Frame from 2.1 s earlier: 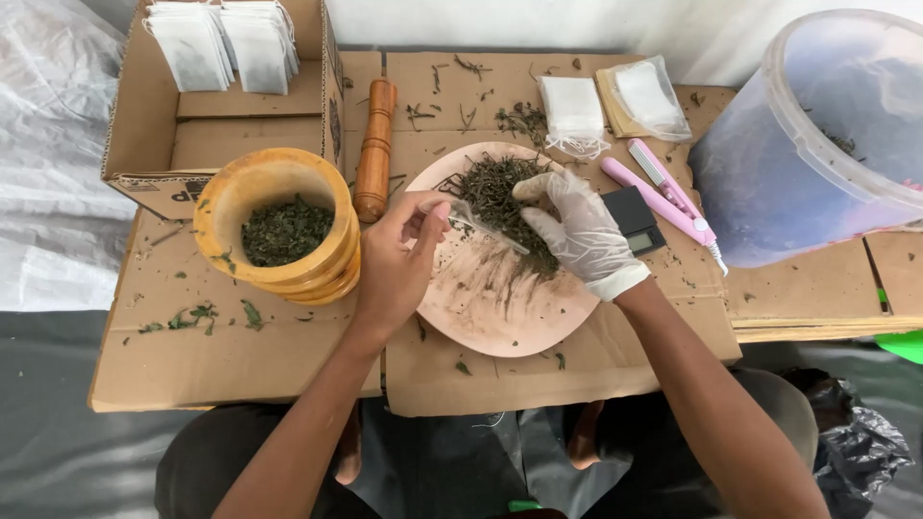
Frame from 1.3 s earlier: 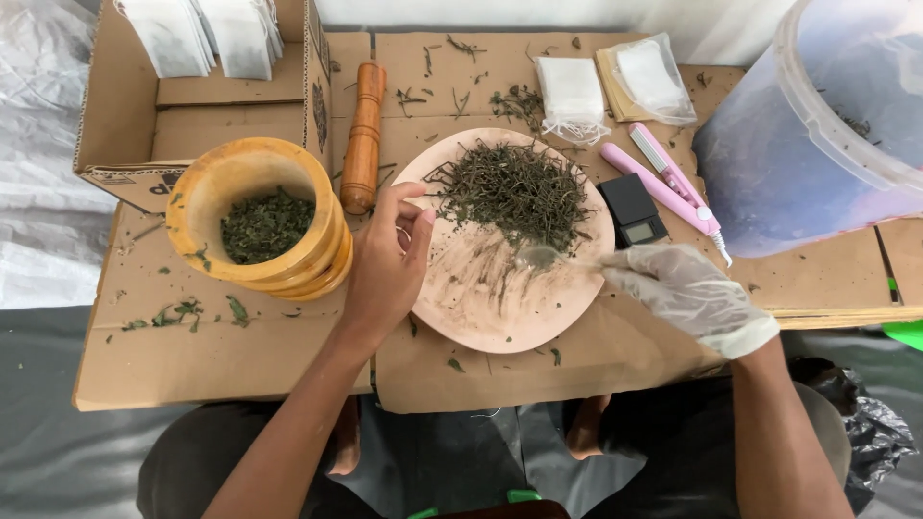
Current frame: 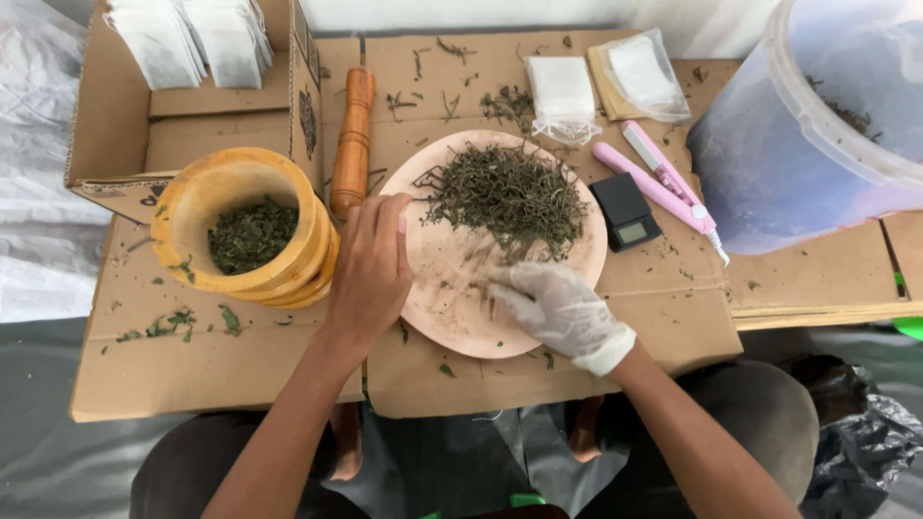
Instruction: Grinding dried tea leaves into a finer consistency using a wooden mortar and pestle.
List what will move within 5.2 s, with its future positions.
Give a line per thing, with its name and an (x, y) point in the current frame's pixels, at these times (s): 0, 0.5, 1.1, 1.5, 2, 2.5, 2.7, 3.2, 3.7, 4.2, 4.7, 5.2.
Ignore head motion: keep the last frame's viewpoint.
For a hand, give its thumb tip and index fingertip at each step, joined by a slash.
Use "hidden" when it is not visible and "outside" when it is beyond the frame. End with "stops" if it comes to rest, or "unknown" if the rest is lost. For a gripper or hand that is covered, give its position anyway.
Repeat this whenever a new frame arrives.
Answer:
pink round plate: (493, 244) (493, 244) (483, 243) (481, 239) (486, 228) (449, 133) (449, 125) (476, 128) (461, 135) (458, 126) stops
clear plastic spoon: (482, 283) (527, 237) (507, 128) stops
wooden mortar: (245, 228) (245, 228) (245, 228) (245, 228) (245, 228) (245, 228) (245, 228) (245, 228) (245, 228) (240, 242) (314, 244) (487, 237)
left hand: (398, 222)/(413, 198) (419, 240)/(426, 225) (442, 347)/(428, 283) (440, 344)/(413, 278) (445, 337)/(416, 294) (446, 230)/(415, 208) (449, 214)/(423, 194) (459, 214)/(448, 200) (454, 239)/(453, 227) (180, 248)/(106, 209) (267, 302)/(210, 221) (408, 259)/(409, 215)
right hand: (489, 296)/(479, 282) (563, 268)/(560, 243) (589, 251)/(603, 238) (566, 251)/(573, 245) (584, 225)/(588, 222) (555, 116)/(563, 117) (555, 102)/(561, 107) (575, 106)/(589, 92) (555, 115)/(572, 95) (285, 313)/(287, 180) (293, 321)/(320, 186) (484, 307)/(516, 181)

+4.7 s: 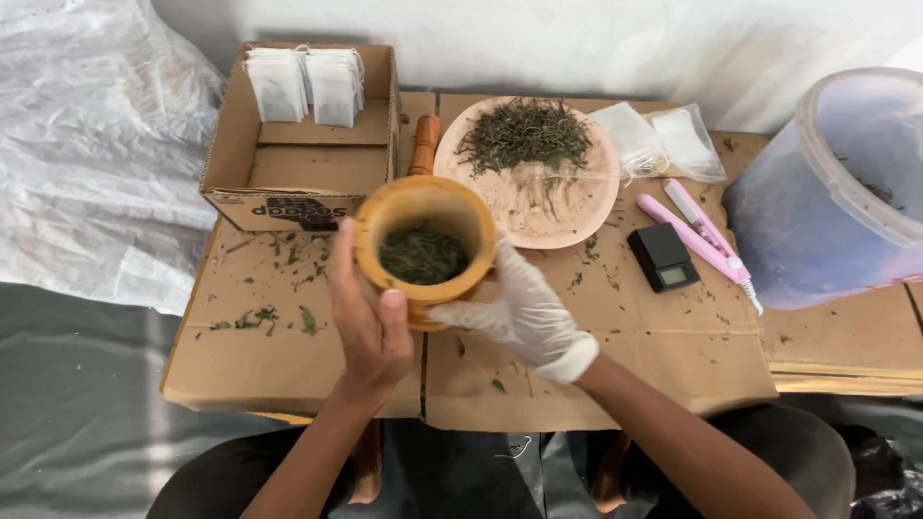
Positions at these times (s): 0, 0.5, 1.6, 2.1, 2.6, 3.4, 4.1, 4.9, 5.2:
wooden mortar: (425, 251) (562, 261) (583, 264) (583, 264) (583, 264) (568, 274) (568, 274) (579, 269) (578, 266)
wooden pestle: (424, 153) (424, 153) (440, 230) (649, 156) (669, 175) (619, 217) (623, 220) (638, 219) (611, 192)
left hand: (390, 291)/(348, 224) (482, 277)/(485, 240) (452, 262)/(433, 232) (593, 228)/(605, 187) (608, 260)/(595, 174) (591, 317)/(568, 199) (602, 310)/(563, 182) (608, 305)/(561, 188) (603, 305)/(555, 191)
right hand: (402, 312)/(434, 206) (554, 321)/(586, 218) (576, 307)/(594, 223) (655, 145)/(649, 121) (681, 153)/(689, 116) (591, 167)/(617, 188) (628, 138)/(611, 197) (593, 164)/(607, 177) (592, 94)/(584, 129)

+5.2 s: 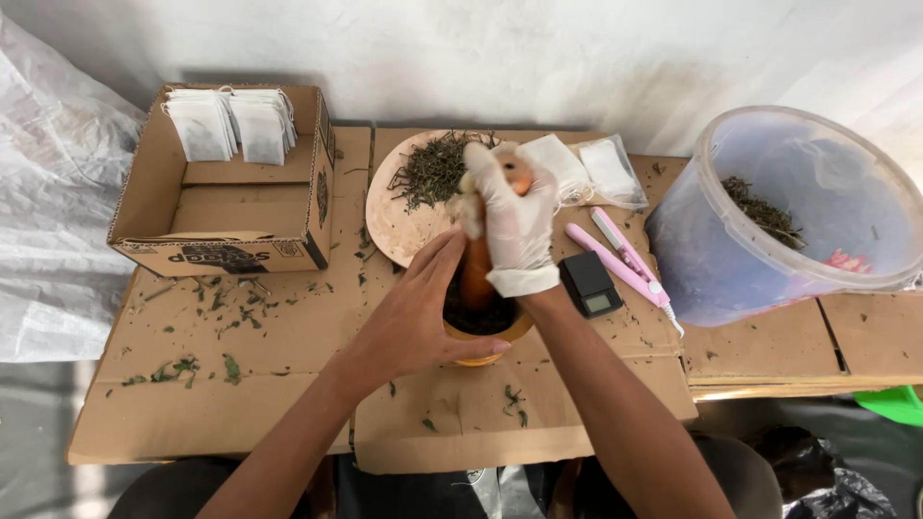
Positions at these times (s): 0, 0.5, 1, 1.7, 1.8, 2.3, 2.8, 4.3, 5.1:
wooden mortar: (483, 306) (481, 305) (481, 308) (481, 301) (479, 303) (477, 305) (473, 316) (468, 309) (463, 321)
wooden pestle: (487, 245) (484, 249) (490, 252) (512, 273) (513, 279) (510, 257) (480, 239) (481, 251) (476, 278)
left hand: (508, 344)/(463, 231) (507, 358)/(459, 238) (506, 362)/(458, 230) (507, 358)/(458, 223) (506, 358)/(459, 227) (506, 359)/(456, 225) (503, 358)/(459, 244) stops
right hand: (470, 149)/(471, 179) (463, 175)/(467, 210) (474, 174)/(473, 199) (507, 210)/(502, 237) (498, 221)/(502, 236) (490, 179)/(506, 176) (438, 195)/(446, 208) (488, 166)/(477, 197) (425, 243)/(440, 257)

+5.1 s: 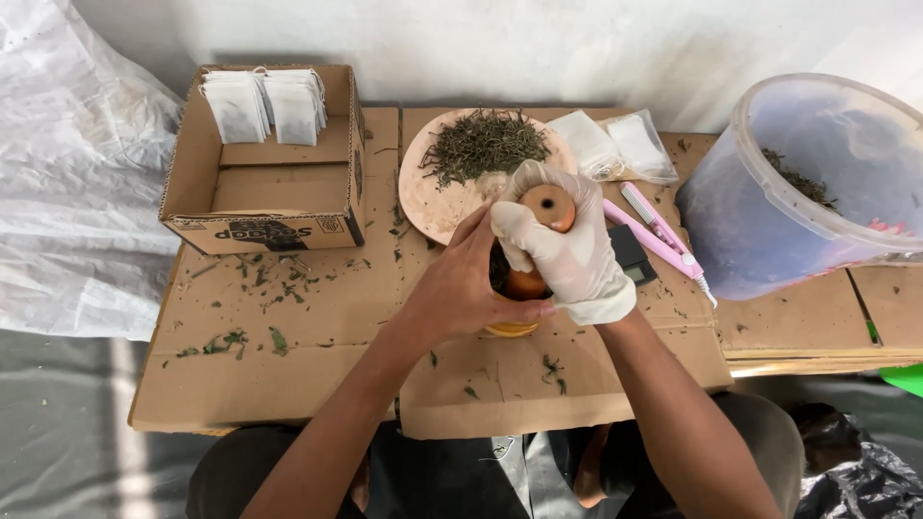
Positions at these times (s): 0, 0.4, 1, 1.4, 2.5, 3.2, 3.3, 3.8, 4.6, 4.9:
wooden mortar: (518, 284) (523, 274) (531, 276) stops
wooden pestle: (537, 239) (548, 228) (540, 222) (537, 208) (570, 206) (544, 226) (554, 226) (569, 234) (541, 223) (559, 229)
right hand: (485, 206)/(501, 219) (539, 152)/(538, 175) (533, 131)/(526, 165) (506, 138)/(513, 157) (569, 109)/(569, 128) (542, 142)/(537, 161) (577, 137)/(560, 158) (595, 149)/(571, 184) (535, 142)/(531, 168) (523, 175)/(529, 192)

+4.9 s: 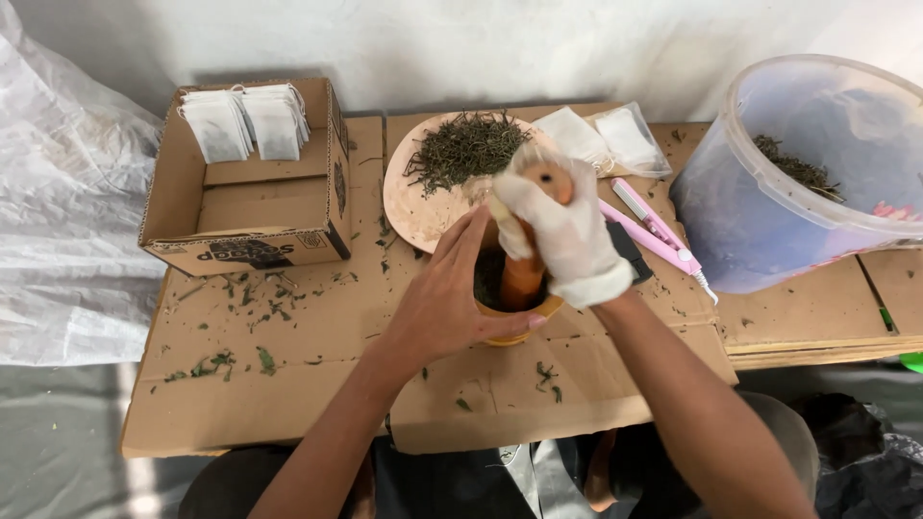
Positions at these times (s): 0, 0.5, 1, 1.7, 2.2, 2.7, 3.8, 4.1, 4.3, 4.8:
wooden pestle: (531, 238) (527, 222) (525, 231) (518, 240) (511, 250) (501, 259) (532, 229) (546, 265) (529, 220) (538, 231)
left hand: (544, 327)/(484, 207) (552, 331)/(495, 213) (538, 351)/(492, 220) (523, 348)/(489, 212) (524, 338)/(498, 221) (526, 339)/(502, 237) (528, 355)/(490, 216) stops
right hand: (489, 184)/(497, 201) (485, 156)/(491, 178) (491, 170)/(499, 188) (500, 178)/(497, 199) (467, 197)/(487, 224) (442, 243)/(469, 254) (515, 155)/(524, 175) (496, 141)/(502, 172) (517, 139)/(521, 169) (561, 150)/(553, 174)

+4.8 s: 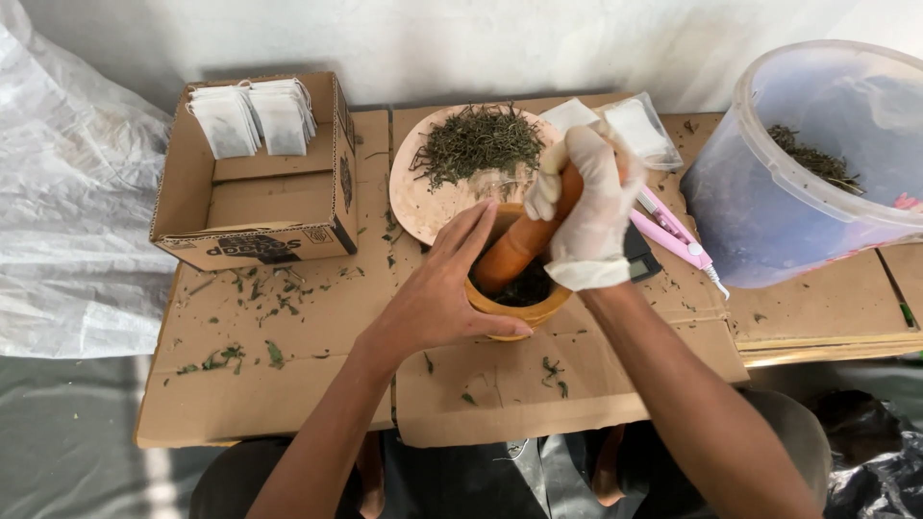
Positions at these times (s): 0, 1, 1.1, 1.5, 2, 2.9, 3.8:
right hand: (565, 138)/(557, 163) (544, 130)/(533, 167) (558, 138)/(543, 175) (577, 120)/(567, 145) (487, 159)/(498, 174) (585, 118)/(563, 153) (524, 133)/(522, 159)

